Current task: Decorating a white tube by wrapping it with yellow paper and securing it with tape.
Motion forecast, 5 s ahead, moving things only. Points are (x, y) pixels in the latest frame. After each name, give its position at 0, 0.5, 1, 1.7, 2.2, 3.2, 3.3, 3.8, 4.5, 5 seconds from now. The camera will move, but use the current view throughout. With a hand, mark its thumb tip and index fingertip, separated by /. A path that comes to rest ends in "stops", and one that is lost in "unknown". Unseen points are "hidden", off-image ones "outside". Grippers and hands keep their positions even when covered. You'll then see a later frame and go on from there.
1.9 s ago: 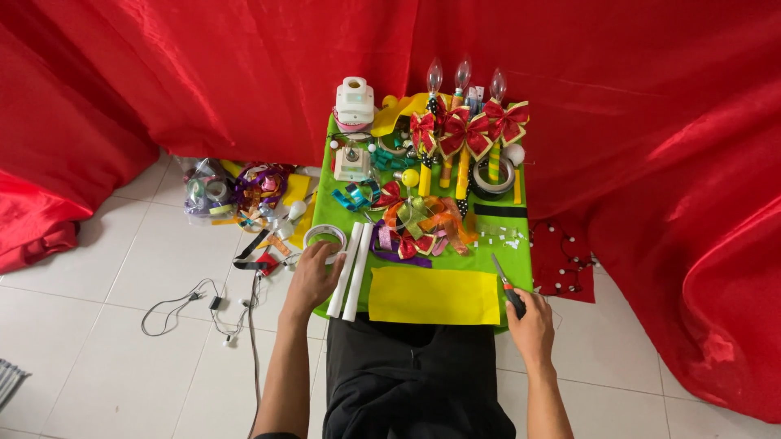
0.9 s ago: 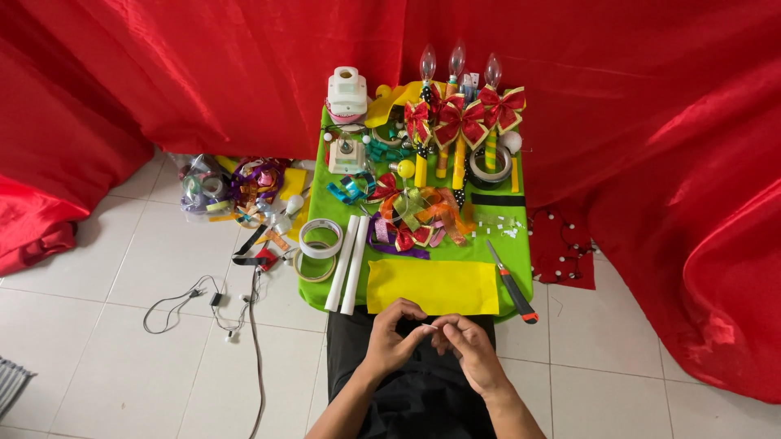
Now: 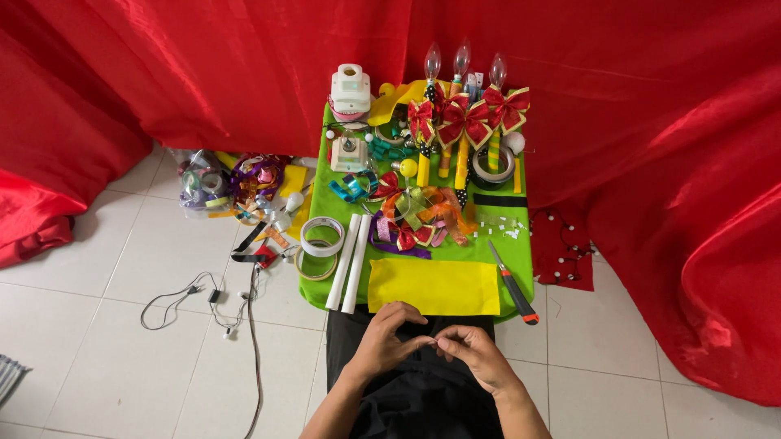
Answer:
small white tape strip: (433, 340) (432, 343) (426, 347) (443, 292) (449, 268) (435, 271) stops
left hand: (433, 345)/(423, 325) (428, 345)/(422, 322) (419, 349)/(421, 317) (418, 290)/(422, 278) (414, 286)/(421, 272) (418, 291)/(423, 273) (418, 291)/(422, 274) (424, 279)/(421, 273) (425, 279)/(420, 264) (425, 279)/(419, 264)
right hand: (440, 343)/(433, 346) (438, 347)/(436, 348) (434, 351)/(434, 350) (447, 300)/(446, 294) (456, 277)/(452, 272) (443, 277)/(439, 273) stops

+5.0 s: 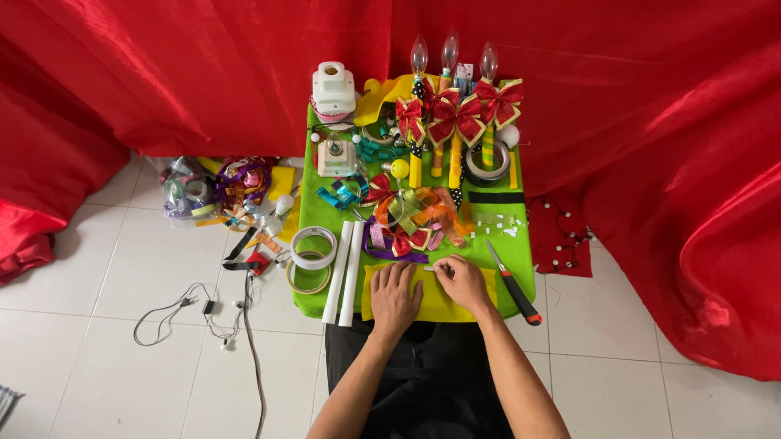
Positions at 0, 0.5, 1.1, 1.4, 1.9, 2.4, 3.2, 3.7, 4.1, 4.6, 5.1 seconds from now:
right hand: (436, 272)/(435, 269) (436, 272)/(435, 270) (434, 272)/(434, 270) (434, 272)/(435, 270) (434, 271)/(435, 269) (440, 266)/(439, 259) (429, 307)/(425, 299) (429, 304)/(428, 300) (443, 297)/(443, 298) (426, 300)/(424, 294) (431, 298)/(428, 294)

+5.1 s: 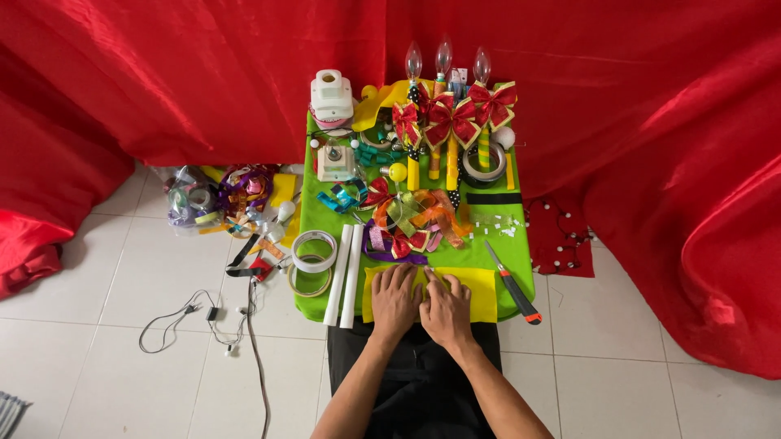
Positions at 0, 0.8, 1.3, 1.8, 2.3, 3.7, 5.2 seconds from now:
yellow paper sheet: (428, 295) (428, 295) (427, 297) (435, 339) (439, 351) (442, 364) (437, 367)
small white tape strip: (426, 269) (426, 269) hidden hidden hidden (436, 326) hidden
left hand: (420, 280)/(416, 266) (417, 281)/(413, 266) (419, 291)/(415, 267) (435, 321)/(430, 319) (433, 334)/(428, 333) (427, 342)/(428, 337) (434, 343)/(432, 338)
right hand: (430, 300)/(427, 296) (439, 283)/(439, 272) (437, 285)/(435, 282) (446, 321)/(444, 314) (442, 333)/(443, 331) (446, 328)/(444, 306) (440, 343)/(436, 334)

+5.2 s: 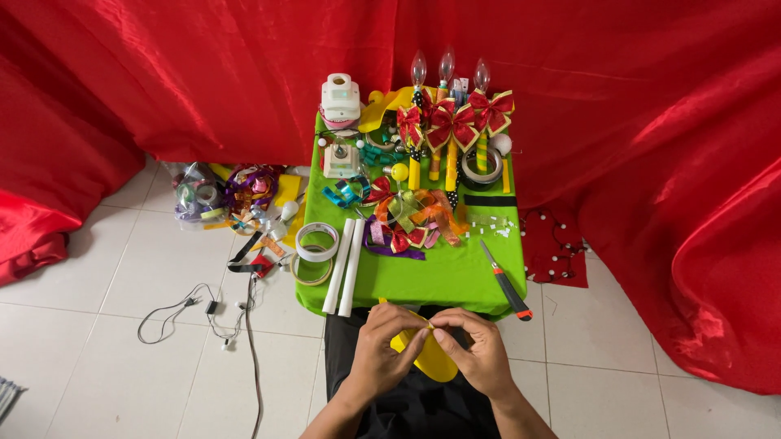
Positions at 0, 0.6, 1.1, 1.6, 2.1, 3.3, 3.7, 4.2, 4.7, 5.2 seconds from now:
yellow paper sheet: (431, 355) (421, 353) (414, 365) (420, 369) (424, 368) (427, 369) (427, 370) (424, 370) (425, 370) (421, 350)
left hand: (428, 333)/(427, 329) (425, 335)/(428, 325) (420, 333)/(427, 325) (421, 338)/(426, 333) (425, 337)/(424, 333) (426, 335)/(422, 329) (425, 335)/(422, 329) (426, 336)/(423, 330) (428, 339)/(426, 332) (412, 339)/(408, 339)
right hand: (435, 336)/(431, 327) (433, 329)/(430, 320) (425, 336)/(429, 319) (428, 341)/(425, 326) (430, 340)/(424, 332) (440, 333)/(428, 329) (439, 333)/(429, 330) (435, 335)/(428, 329) (440, 329)/(432, 330) (469, 288)/(462, 290)

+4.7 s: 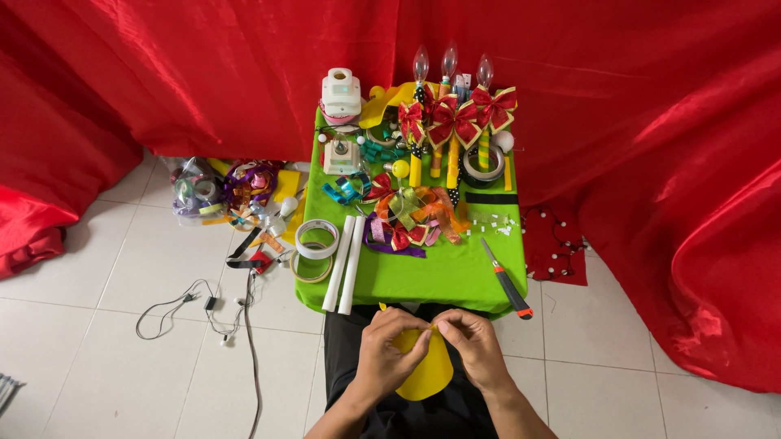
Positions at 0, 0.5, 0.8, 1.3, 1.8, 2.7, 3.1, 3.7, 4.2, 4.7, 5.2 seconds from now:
yellow paper sheet: (426, 368) (423, 347) (409, 355) (427, 384) (440, 331) (426, 281) (428, 290) stops
small white tape strip: hidden (463, 286) (491, 232) hidden hidden hidden hidden hidden hidden hidden hidden
left hand: (430, 337)/(428, 330) (413, 337)/(409, 338) (403, 340)/(401, 335) (420, 364)/(423, 361) (383, 337)/(387, 310) (426, 308)/(419, 278) (428, 308)/(416, 279) (360, 310)/(360, 299) (332, 304)/(318, 297) (337, 307)/(327, 303) (324, 308)/(316, 306)
right hand: (441, 327)/(433, 328) (470, 286)/(463, 287) (509, 234)/(502, 232) (466, 324)/(420, 313) (492, 297)/(487, 295) (429, 302)/(432, 279) (444, 300)/(457, 275) stops

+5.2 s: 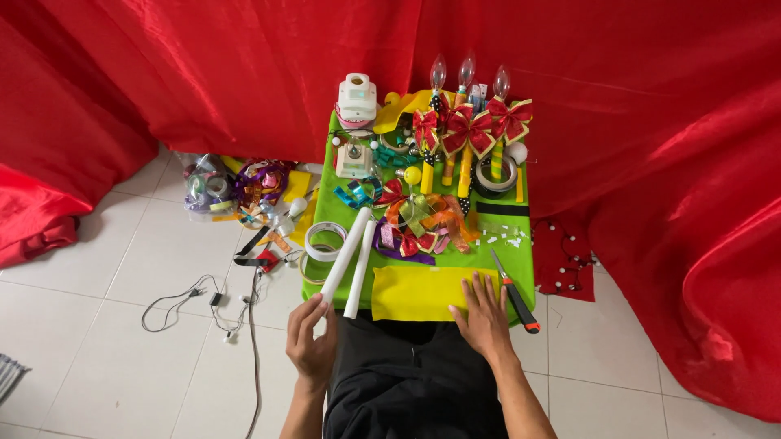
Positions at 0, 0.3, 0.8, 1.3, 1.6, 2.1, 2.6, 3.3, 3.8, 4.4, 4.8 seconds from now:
white tube: (345, 257) (412, 285) (436, 296) (434, 291) (433, 287) (434, 279) stops
left hand: (332, 307)/(324, 305) (373, 317)/(369, 309) (401, 303)/(403, 293) (392, 299)/(398, 285) (416, 312)/(419, 296) (433, 322)/(425, 289) (437, 310)/(427, 286) (417, 280)/(426, 274) stops
right hand: (452, 309)/(465, 281) (454, 307)/(488, 276) (475, 307)/(474, 292) (471, 301)/(477, 280) (470, 298)/(476, 279) (472, 299)/(480, 274) (455, 294)/(461, 273) (452, 295)/(474, 272) (443, 287)/(452, 269) (448, 273)/(444, 259) (449, 274)/(444, 261)

